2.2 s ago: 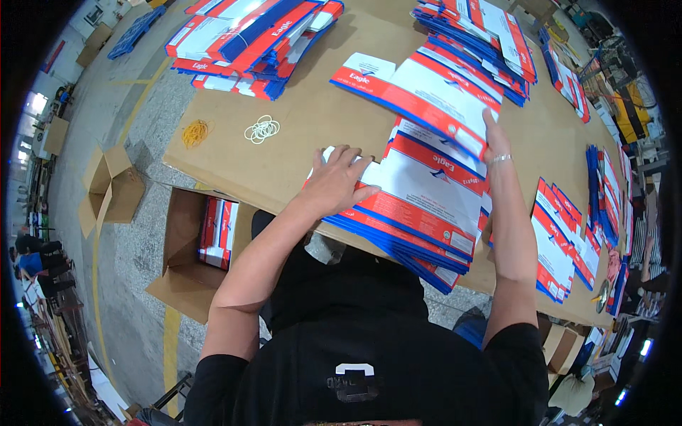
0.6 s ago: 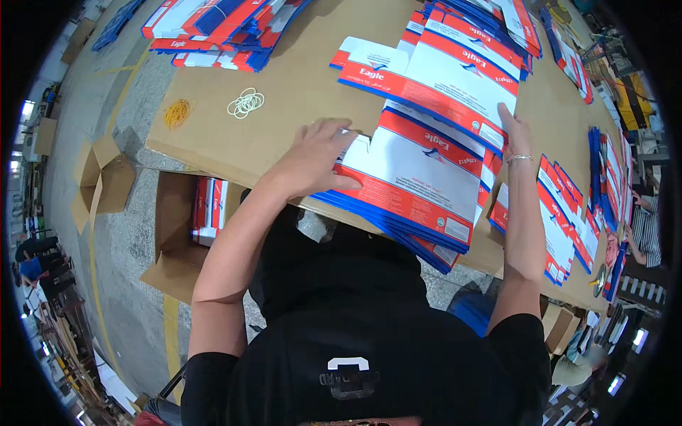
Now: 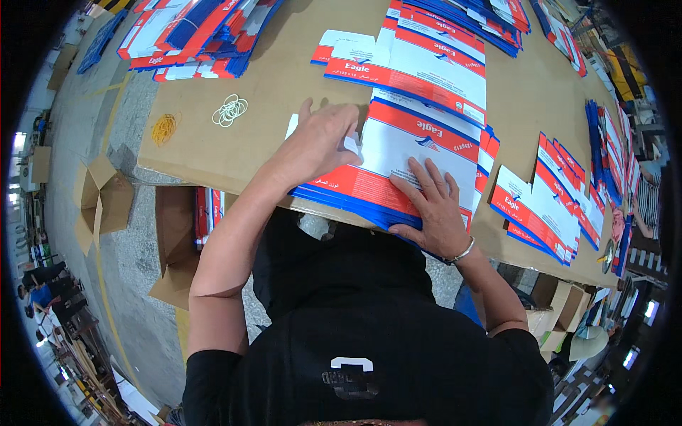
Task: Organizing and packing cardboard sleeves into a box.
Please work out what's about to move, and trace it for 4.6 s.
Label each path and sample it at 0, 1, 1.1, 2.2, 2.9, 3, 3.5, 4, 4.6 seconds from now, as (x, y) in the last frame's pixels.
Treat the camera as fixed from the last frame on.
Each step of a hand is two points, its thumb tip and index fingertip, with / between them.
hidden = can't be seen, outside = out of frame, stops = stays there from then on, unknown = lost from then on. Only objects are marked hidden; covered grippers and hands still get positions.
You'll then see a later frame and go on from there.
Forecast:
red, white and blue Eagle sleeves: (410, 160) (455, 45) (433, 68) (409, 72) hidden hidden hidden hidden hidden
red, white and blue Eagle sleeves: hidden (412, 165) (412, 165) (559, 67) (423, 72) stops
red, white and blue Eagle sleeves: hidden hidden hidden (408, 166) (408, 166) (408, 166) (406, 167) (406, 169) (511, 102)
left hand: (353, 159)/(348, 130) (350, 180)/(353, 132) (355, 172)/(356, 132) (350, 179)/(352, 129) (350, 170)/(343, 140) (352, 169)/(345, 141) (360, 162)/(354, 139) (345, 148)/(333, 135) (298, 125)/(290, 91)

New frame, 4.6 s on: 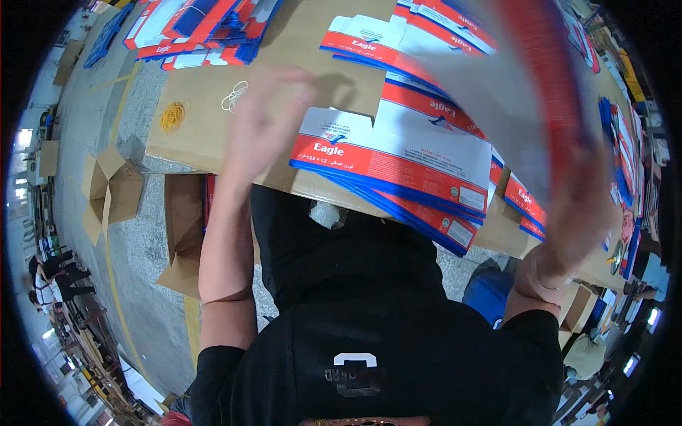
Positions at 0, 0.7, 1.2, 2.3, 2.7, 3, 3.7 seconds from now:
red, white and blue Eagle sleeves: (522, 91) (449, 66) (449, 66) (449, 66) hidden hidden hidden
red, white and blue Eagle sleeves: (421, 147) (421, 147) (418, 147) (513, 84) (474, 43) (446, 63) (446, 63)
left hand: (306, 110)/(298, 77) (357, 178)/(365, 115) (372, 142)/(360, 126) (324, 91)/(314, 65) (364, 174)/(364, 116) (369, 166)/(361, 117) (367, 131)/(368, 119)
right hand: (549, 161)/(554, 126) (394, 139)/(405, 98) (382, 201)/(390, 145) (575, 157)/(581, 125) (445, 65)/(438, 43) (393, 148)/(395, 116) (393, 157)/(391, 126)

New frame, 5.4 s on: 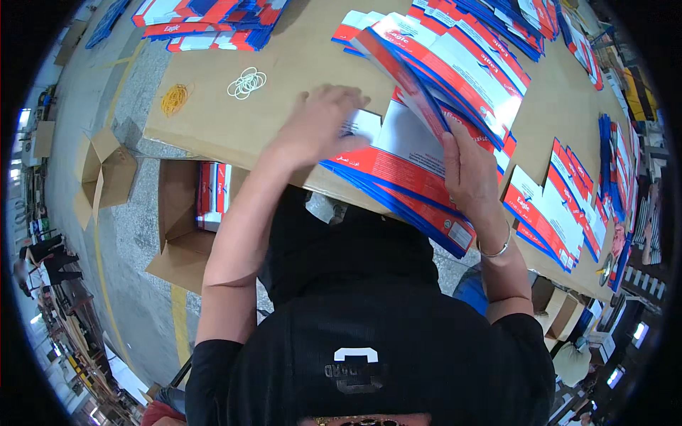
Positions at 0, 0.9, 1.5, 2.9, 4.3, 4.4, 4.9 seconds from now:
red, white and blue Eagle sleeves: (421, 101) (417, 116) (415, 125) (405, 129) stops
left hand: (356, 124)/(350, 95) (367, 118)/(356, 118) (361, 114)/(350, 118) (355, 184)/(381, 126) (348, 178)/(381, 146) (347, 180)/(381, 154) (346, 181)/(380, 156)
right hand: (440, 140)/(438, 120) (431, 147)/(428, 127) (424, 150)/(422, 127) (415, 151)/(410, 130) stops

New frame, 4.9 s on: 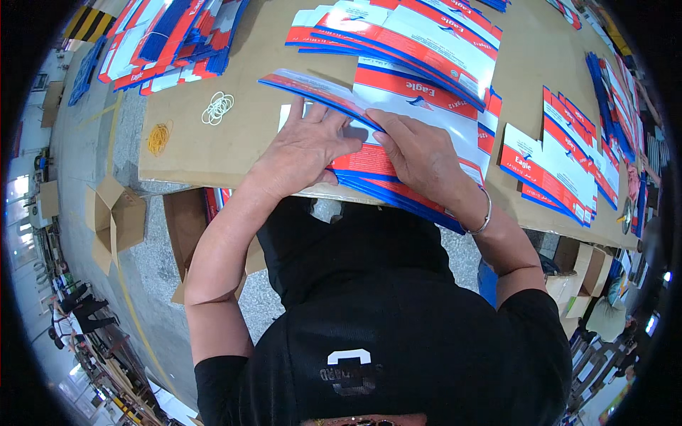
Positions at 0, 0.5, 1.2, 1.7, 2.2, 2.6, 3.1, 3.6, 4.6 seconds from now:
red, white and blue Eagle sleeves: (370, 112) (388, 128) outside (409, 24) hidden hidden hidden hidden hidden
thick bundle of Eagle sleeves: hidden hidden hidden hidden (403, 16) (402, 16) (330, 8) outside (259, 12)
left hand: (328, 179)/(355, 147) (309, 169)/(296, 134) (332, 144)/(322, 115) (326, 141)/(326, 126) (322, 124)/(323, 113) (313, 68)/(311, 64) (294, 16)/(289, 16) (226, 20)/(208, 6) (237, 64)/(224, 50)
right hand: (380, 137)/(370, 113) (373, 173)/(366, 144) unknown

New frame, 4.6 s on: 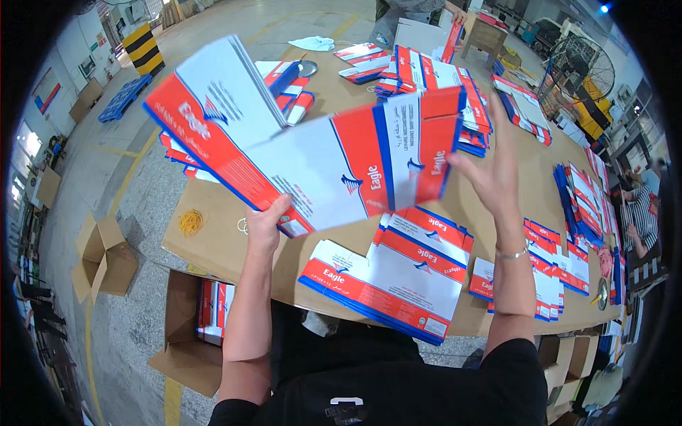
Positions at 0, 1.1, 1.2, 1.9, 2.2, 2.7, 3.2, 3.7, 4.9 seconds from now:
thick bundle of Eagle sleeves: (314, 160) (419, 142) (427, 120) (443, 83) (443, 87) (427, 90) stops
red, white and blue Eagle sleeves: (403, 282) (403, 282) (403, 282) (403, 282) (403, 282) (403, 282) (403, 282) (403, 282) (396, 267)
left hand: (291, 196)/(281, 179) (334, 198)/(344, 201) (335, 199)/(344, 201) (361, 262)/(355, 244) (360, 265)/(355, 247) (362, 259)/(356, 243) (346, 253)/(342, 245) (345, 270)/(340, 246) (327, 240)/(323, 231)
right hand: (438, 161)/(466, 114) (500, 168)/(502, 160) (507, 153)/(508, 146) (490, 98)/(491, 97) (487, 95)/(495, 93) (458, 112)/(459, 97) (385, 329)/(379, 290) (385, 325)/(379, 289) (344, 257)/(360, 250)

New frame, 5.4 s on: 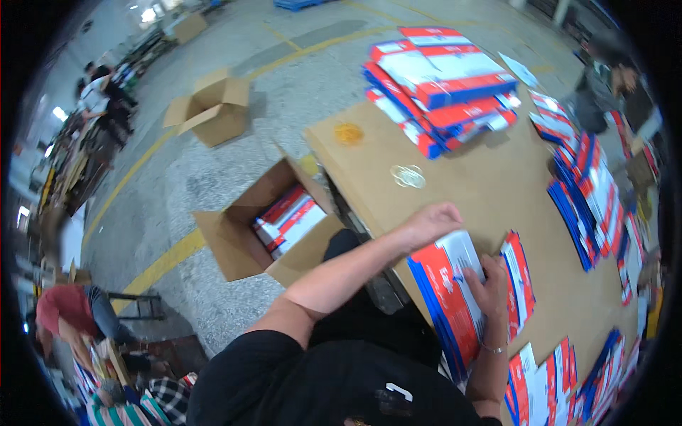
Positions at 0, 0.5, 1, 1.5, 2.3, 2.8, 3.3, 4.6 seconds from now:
red, white and blue Eagle sleeves: (471, 293) (503, 293) (487, 295) (489, 305) (489, 305) (492, 310) (530, 292) (521, 268)
left hand: (463, 225)/(461, 222) (437, 200)/(435, 195) (372, 149)/(375, 135) (350, 131)/(351, 121) (449, 291)/(472, 270) (458, 291)/(470, 275) (470, 272)/(474, 264) (449, 248)/(454, 241)
right hand: (463, 272)/(479, 276) (500, 281)/(507, 280) (463, 267)/(471, 264) (454, 261)/(460, 254) (443, 331)/(468, 302) (442, 332)/(469, 303) (532, 340)/(533, 334) (516, 327)/(515, 316)

